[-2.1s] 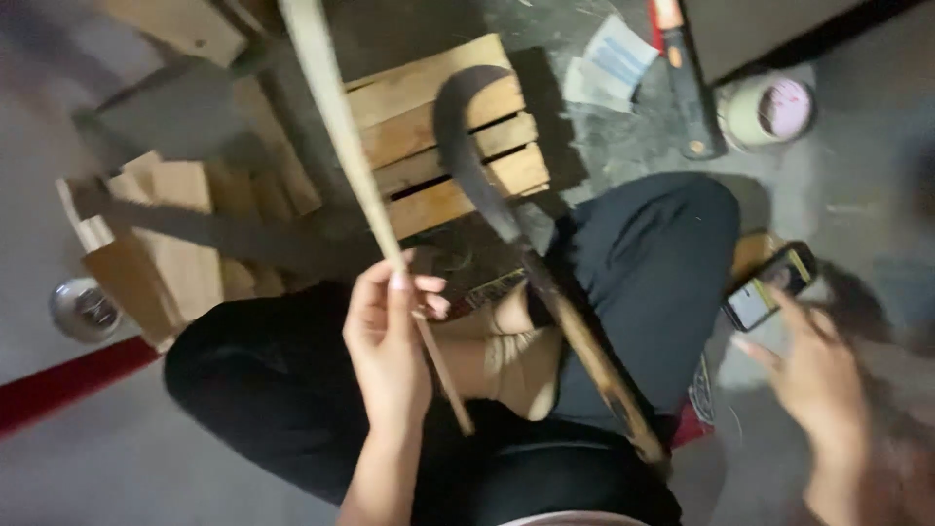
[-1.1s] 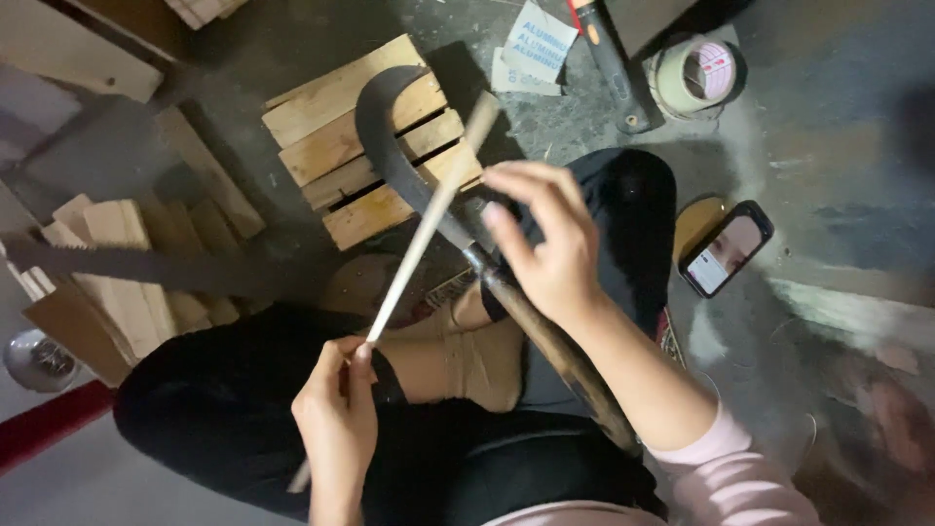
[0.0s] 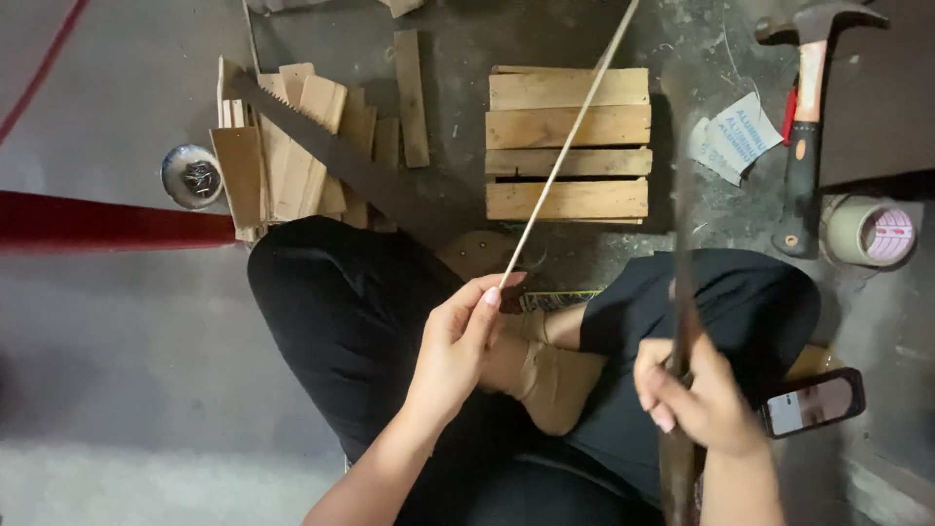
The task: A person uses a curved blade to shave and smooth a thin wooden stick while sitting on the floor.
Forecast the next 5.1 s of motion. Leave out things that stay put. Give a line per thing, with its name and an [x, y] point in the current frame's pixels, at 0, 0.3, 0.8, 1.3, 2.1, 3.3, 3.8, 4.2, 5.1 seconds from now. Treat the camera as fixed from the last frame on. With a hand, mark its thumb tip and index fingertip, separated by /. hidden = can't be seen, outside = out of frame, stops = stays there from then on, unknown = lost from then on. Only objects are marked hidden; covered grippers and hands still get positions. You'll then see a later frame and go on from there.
thin wooden stick: [546, 193] [571, 214] [482, 248] [475, 252] [493, 243] [517, 223] [565, 197] [551, 193] [546, 196]
curved sickle blade with wooden handle: [682, 300] [551, 360] [627, 280] [603, 276] [605, 296] [605, 296] [605, 296] [603, 290] [715, 352]
left hand: [494, 295]/[521, 279] [509, 325]/[530, 291] [481, 290]/[483, 251] [474, 290]/[474, 262] [488, 294]/[486, 262] [503, 270]/[516, 233] [524, 325]/[518, 307] [500, 311]/[523, 307] [484, 314]/[509, 296]
right hand: [644, 372]/[669, 274] [551, 393]/[557, 319] [608, 289]/[643, 226] [581, 260]/[601, 251] [644, 200]/[635, 209] [699, 312]/[694, 303] [536, 239]/[535, 249] [588, 230]/[634, 209] [668, 404]/[645, 338]

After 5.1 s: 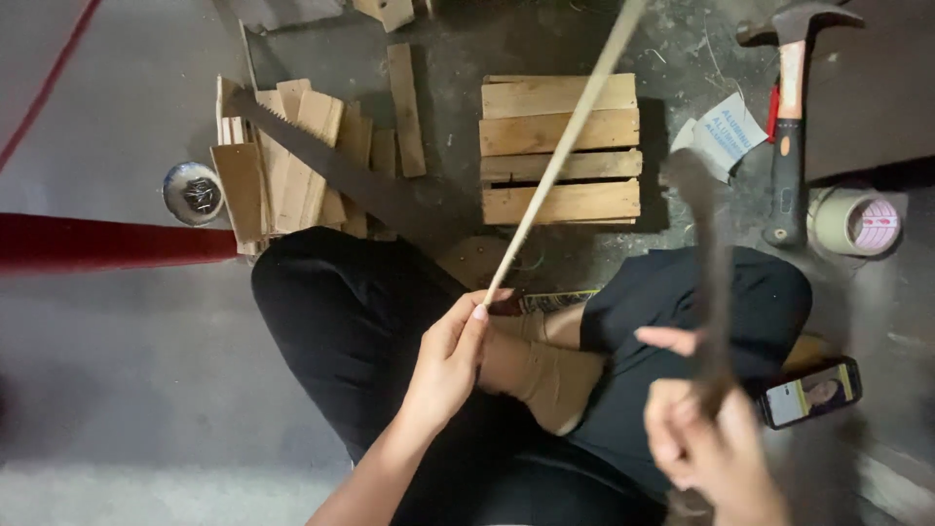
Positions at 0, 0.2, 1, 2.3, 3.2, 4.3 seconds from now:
thin wooden stick: [541, 193] [604, 201] [588, 269] [588, 314] [465, 205] [489, 190]
curved sickle blade with wooden handle: [713, 343] [562, 399] [525, 411] [514, 432] [608, 269] [627, 281]
left hand: [483, 313]/[507, 294] [506, 325]/[519, 305] [482, 373]/[492, 385] [465, 417]/[482, 428] [434, 322]/[456, 299] [462, 300]/[484, 297]
right hand: [668, 396]/[643, 332] [564, 417]/[555, 366] [507, 431]/[511, 385] [509, 458]/[517, 418] [586, 226]/[591, 235] [709, 286]/[714, 277]

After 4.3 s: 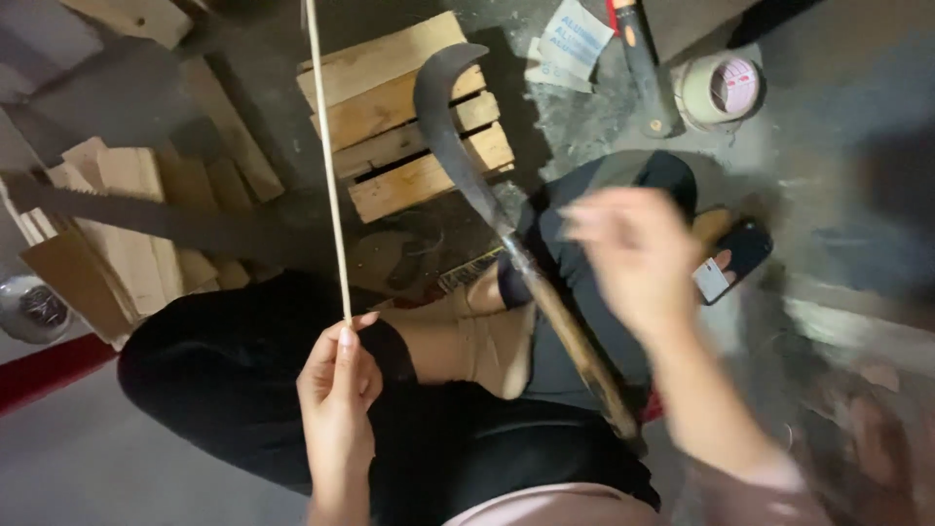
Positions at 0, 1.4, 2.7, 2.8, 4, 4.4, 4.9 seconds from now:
thin wooden stick: [333, 205] [367, 210] [391, 186] [407, 192] [466, 256] [388, 246] [421, 249]
curved sickle blade with wooden handle: [513, 245] [572, 237] [444, 354] [443, 355] [440, 400] [525, 265] [445, 388]
left hand: [348, 330]/[375, 316] [368, 333]/[379, 304] [373, 342]/[386, 311] [380, 345]/[393, 315] [381, 421]/[404, 384] [355, 400]/[378, 376] [412, 379]/[416, 379]
right hand: [589, 224]/[590, 214] [560, 298]/[554, 304] [430, 378]/[427, 347] [432, 376]/[436, 346] [454, 399]/[479, 355] [519, 298]/[537, 287] [439, 412]/[455, 362]

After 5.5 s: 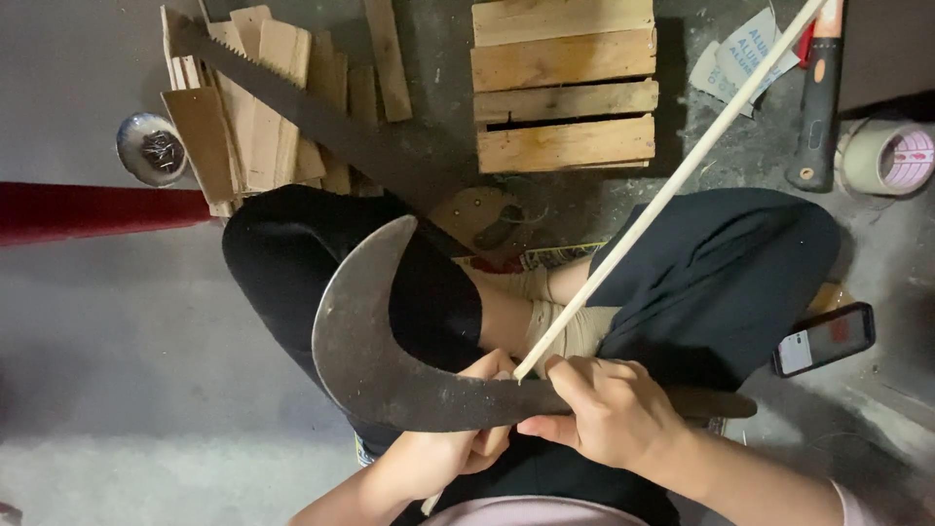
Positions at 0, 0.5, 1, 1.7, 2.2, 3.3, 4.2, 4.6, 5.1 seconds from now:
thin wooden stick: [621, 248] [530, 243] [498, 199] [578, 192] [608, 202] [660, 254] [554, 170] [517, 172] [606, 193]
curved sickle blade with wooden handle: [519, 400] [766, 178] [578, 228] [624, 245] [624, 245] [624, 245] [592, 230] [684, 293] [552, 346]
left hand: [499, 377]/[513, 405] [448, 372]/[454, 399] [467, 302]/[485, 324] [519, 301]/[527, 316] [531, 315]/[530, 311] [542, 343]/[540, 346] [494, 296]/[506, 301] [469, 298]/[483, 272] [491, 347]/[508, 280]
right hand: [519, 421]/[549, 369] [760, 163]/[738, 189] [549, 191]/[577, 210] [540, 290]/[544, 290] [559, 296]/[557, 284] [609, 317]/[608, 316] [556, 233]/[605, 182] [683, 264]/[654, 257] [551, 368]/[570, 332]

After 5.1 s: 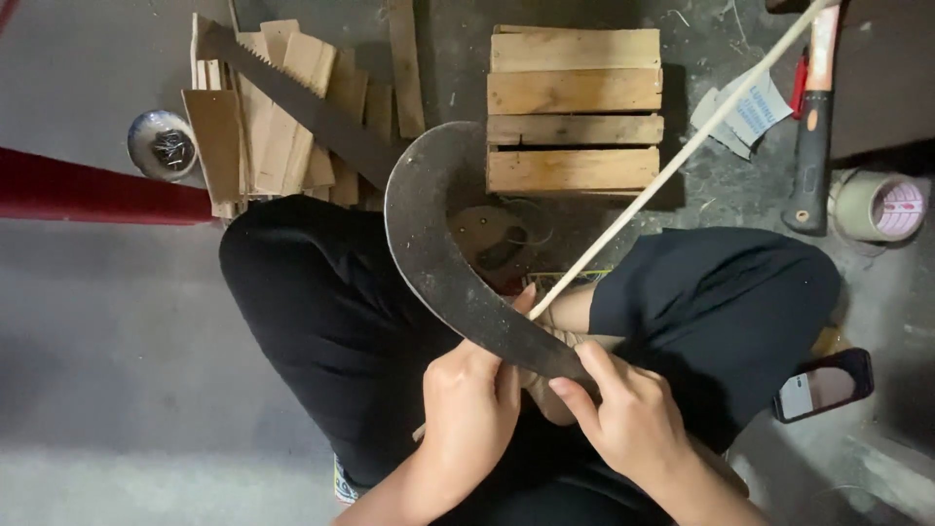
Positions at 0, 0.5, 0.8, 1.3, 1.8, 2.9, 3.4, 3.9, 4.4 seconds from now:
thin wooden stick: [625, 216] [603, 224] [592, 232] [506, 221] [559, 212] [572, 290] [497, 266] [635, 287] [609, 235]
curved sickle blade with wooden handle: [562, 362] [552, 353] [557, 346] [735, 256] [589, 246] [599, 273] stops
left hand: [506, 358]/[528, 293] [489, 369]/[510, 332] [485, 369]/[499, 351] [429, 355]/[437, 318] [480, 330]/[490, 284] [469, 351]/[480, 331] [390, 338]/[398, 328] [532, 358]/[545, 360] [519, 346]/[533, 381]
right hand: [559, 385]/[579, 350] [554, 372]/[581, 346] [564, 359]/[594, 337] [727, 181]/[722, 211] [575, 242]/[590, 217] [762, 219]/[757, 187] [795, 339]/[764, 351] [608, 334]/[600, 311] [558, 338]/[551, 332]

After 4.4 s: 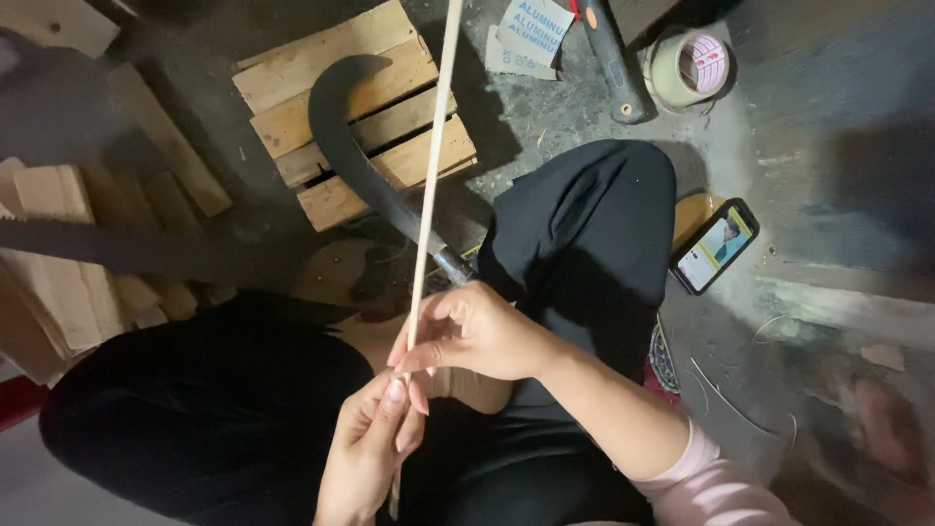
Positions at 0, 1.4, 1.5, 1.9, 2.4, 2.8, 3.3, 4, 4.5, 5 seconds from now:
thin wooden stick: [425, 234] [383, 240] [390, 238] [174, 309] [267, 338] [410, 353] [294, 311] [278, 298] [426, 268] [424, 278]
curved sickle blade with wooden handle: [450, 263] [450, 263] [450, 263] [450, 263] [450, 263] [450, 263] [431, 258] [548, 263] [432, 370] [443, 329]
left hand: [399, 379]/[426, 405] [386, 357]/[412, 354] [391, 355]/[417, 350] [293, 365]/[317, 342] [380, 400]/[381, 379] [334, 429]/[341, 413] [293, 405]/[284, 385] [296, 386]/[302, 364] [395, 384]/[407, 365] [390, 385]/[413, 390]
right hand: [405, 368]/[398, 364] [390, 342]/[395, 338] [400, 336]/[407, 335] [708, 289]/[702, 272] [446, 355]/[438, 351] [429, 338]/[422, 327] [408, 261]/[427, 192] [551, 317]/[547, 327] [440, 392]/[464, 364] [444, 352]/[476, 332]

